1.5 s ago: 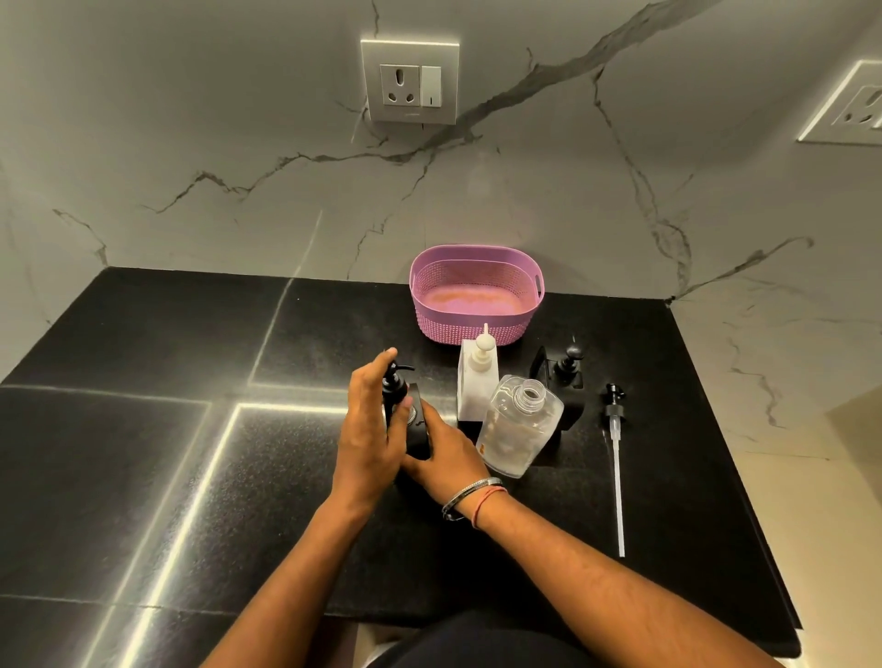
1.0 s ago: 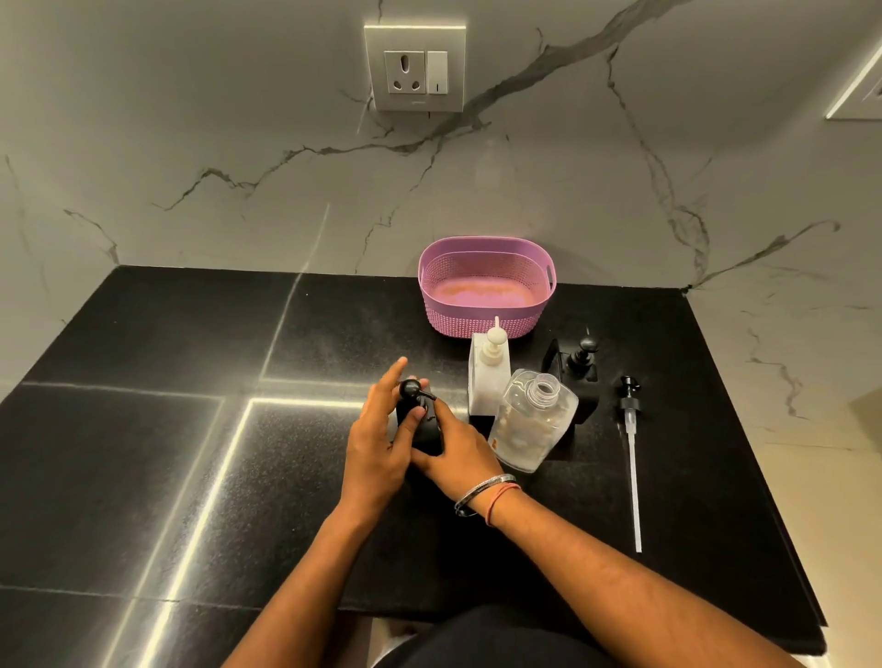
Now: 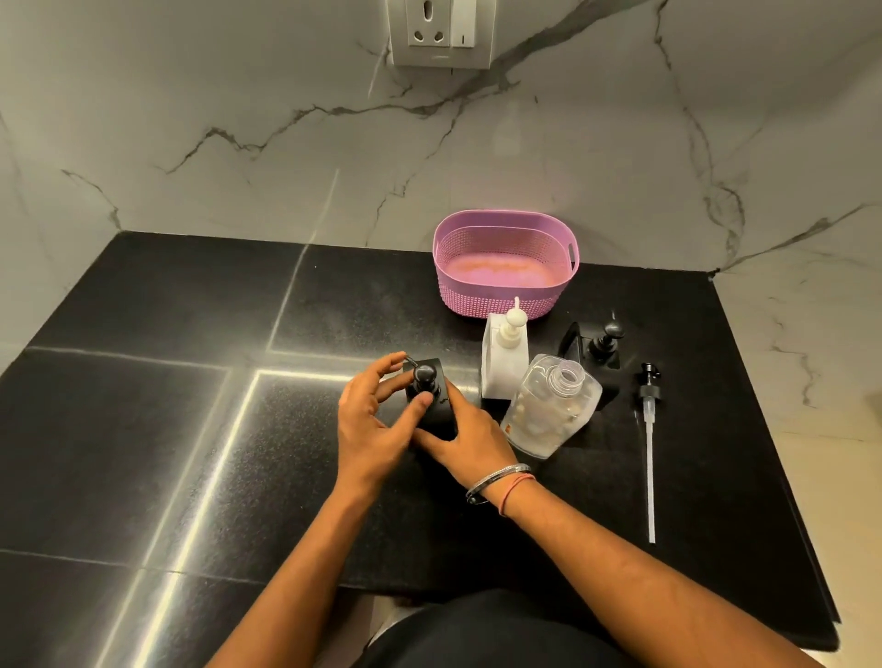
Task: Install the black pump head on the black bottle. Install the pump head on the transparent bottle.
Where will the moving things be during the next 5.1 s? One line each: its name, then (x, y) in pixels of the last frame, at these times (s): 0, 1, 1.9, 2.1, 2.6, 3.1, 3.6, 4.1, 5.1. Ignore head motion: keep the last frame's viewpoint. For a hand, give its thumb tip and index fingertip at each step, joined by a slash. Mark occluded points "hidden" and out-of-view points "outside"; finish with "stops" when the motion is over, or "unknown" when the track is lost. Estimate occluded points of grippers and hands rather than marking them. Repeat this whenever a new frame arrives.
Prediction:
black dispenser bottle: (433, 404) (431, 401) (428, 390) (428, 388) (447, 357) stops
small black pump head: (425, 377) (425, 371) (429, 366) (429, 363) (446, 331) (449, 320) stops
transparent bottle: (550, 408) (550, 408) (550, 408) (550, 408) (550, 408) (550, 408) (567, 405) (603, 419) (606, 424)
black pump head with long tube: (649, 384) (649, 384) (649, 384) (649, 384) (649, 384) (649, 384) (649, 384) (655, 382) (736, 304)
left hand: (437, 397)/(408, 353) (442, 396)/(418, 334) (431, 409)/(417, 363) (433, 408)/(422, 370) (434, 376)/(431, 351) (438, 378)/(415, 351) (570, 444)/(528, 368) (617, 446)/(571, 387) (615, 453)/(580, 385)
right hand: (406, 427)/(428, 371) (408, 424)/(426, 372) (413, 363)/(423, 356) (407, 364)/(425, 354) (445, 372)/(443, 358) (442, 421)/(475, 382) (571, 447)/(601, 393) (636, 380)/(660, 379) (700, 332)/(719, 310)

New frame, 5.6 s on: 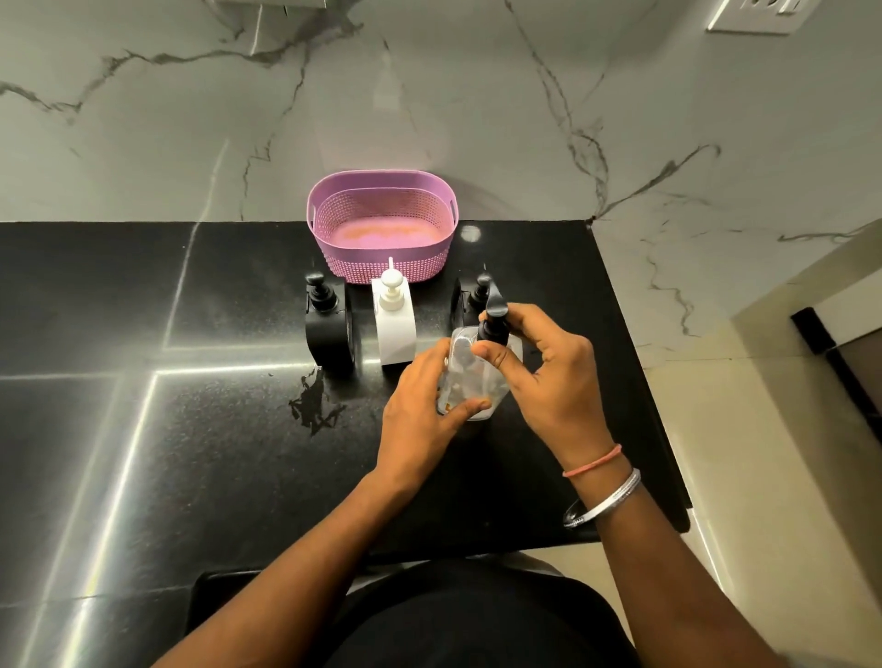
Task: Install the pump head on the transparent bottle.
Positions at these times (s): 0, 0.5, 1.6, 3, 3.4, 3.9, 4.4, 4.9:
left hand: (486, 398)/(457, 336) (488, 396)/(459, 339) (486, 400)/(456, 340) (486, 399)/(465, 349) (503, 394)/(478, 339) (501, 396)/(474, 340) (500, 388)/(468, 341) (503, 402)/(463, 340)
right hand: (478, 342)/(489, 310) (475, 345)/(500, 316) (476, 350)/(498, 311) (462, 340)/(497, 330) (480, 353)/(486, 321) (464, 349)/(499, 339) (475, 341)/(493, 331) (463, 376)/(506, 327)

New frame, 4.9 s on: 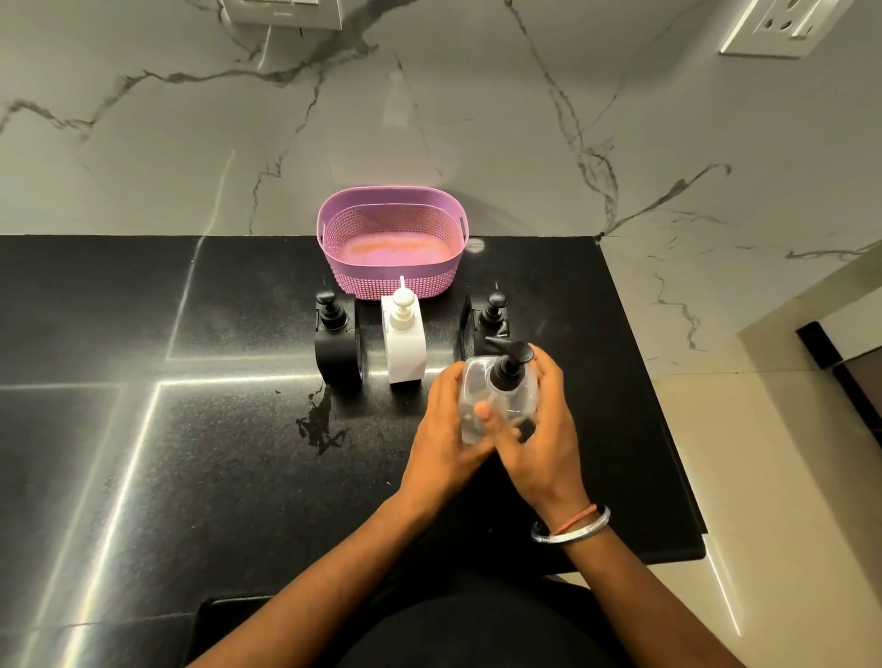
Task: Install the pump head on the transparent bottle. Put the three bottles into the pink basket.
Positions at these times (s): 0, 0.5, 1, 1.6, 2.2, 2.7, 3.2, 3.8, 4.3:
transparent bottle: (496, 399) (562, 370) (596, 348) (586, 345) stops
black pump head with long tube: (510, 364) (586, 329) (625, 302) stops
pink basket: (393, 242) (393, 242) (393, 242) (393, 242) (380, 217) (376, 361) (432, 438) (432, 438) (416, 444)
black dispenser bottle: (482, 328) (482, 328) (482, 328) (482, 328) (482, 328) (482, 328) (482, 328) (481, 316) (458, 407)
left hand: (516, 425)/(475, 361) (547, 450)/(519, 356) (555, 424)/(555, 329) (382, 292)/(377, 280) (306, 217)/(320, 210) (228, 382)/(240, 337) (350, 473)/(352, 469) (352, 473)/(364, 484) (353, 481)/(366, 497)
right hand: (477, 400)/(519, 349) (538, 404)/(568, 363) (568, 380)/(603, 341) (475, 284)/(481, 275) (459, 210)/(451, 218) (516, 332)/(519, 291) (517, 367)/(522, 353) (469, 299)/(497, 309) (441, 398)/(471, 387)

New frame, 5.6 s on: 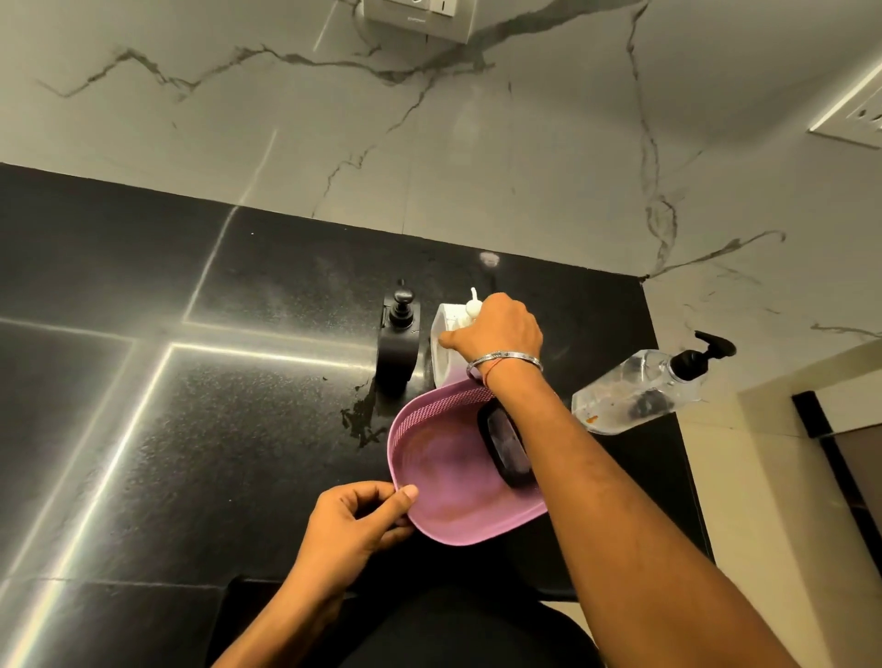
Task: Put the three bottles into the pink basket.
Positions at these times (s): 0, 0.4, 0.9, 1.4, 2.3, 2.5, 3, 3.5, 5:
black dispenser bottle: (398, 346) (398, 346) (398, 346) (398, 346) (397, 335) (398, 332) (458, 428) (456, 441) (463, 248)
small black pump head: (401, 303) (401, 303) (401, 303) (401, 303) (396, 299) (392, 291) (445, 396) (455, 414) (473, 206)
pink basket: (469, 461) (478, 466) (482, 455) (481, 451) (478, 444) (479, 445) (483, 446) (488, 443) (482, 255)
white pump bottle: (452, 343) (485, 355) (481, 438) (490, 442) stops
left hand: (412, 489)/(419, 510) (416, 489)/(420, 509) (419, 491)/(419, 511) (411, 483)/(415, 498) (405, 380)/(400, 286) (423, 371)/(396, 286) (494, 486)/(456, 374) (483, 491)/(442, 394) (429, 243)/(435, 236)
right hand: (439, 334)/(476, 323) (483, 359)/(521, 352) (474, 447)/(499, 419) (578, 439)/(580, 435) (564, 411)/(556, 428) (565, 412)/(557, 429) (565, 412)/(557, 426) (568, 412)/(557, 424) (548, 266)/(531, 264)

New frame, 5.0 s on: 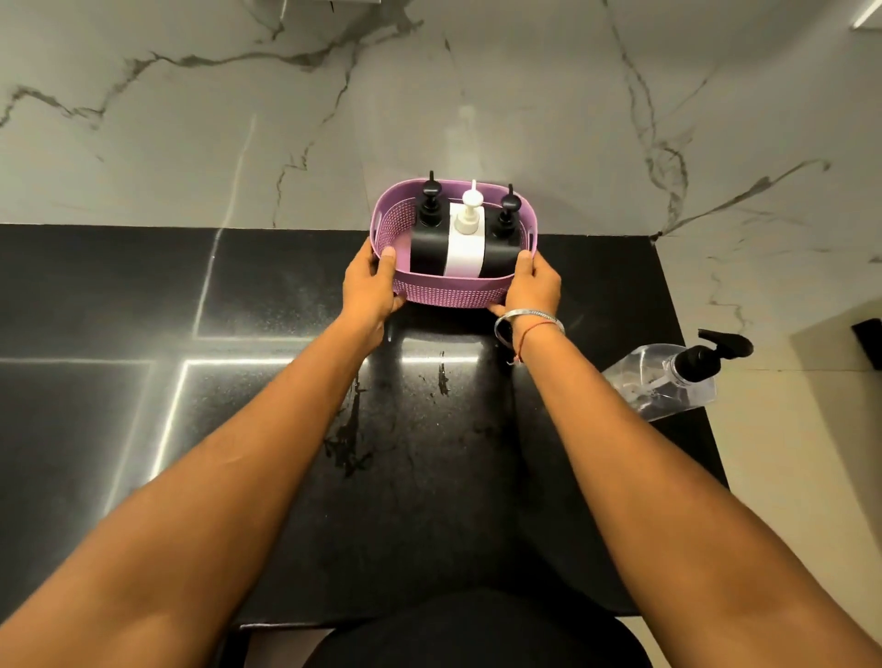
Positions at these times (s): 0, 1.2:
transparent bottle: (656, 381) (581, 244)
black pump head with long tube: (708, 357) (616, 183)
left hand: (387, 248)/(396, 236) (444, 353)/(395, 295)
right hand: (527, 252)/(510, 250) (523, 274)/(595, 267)

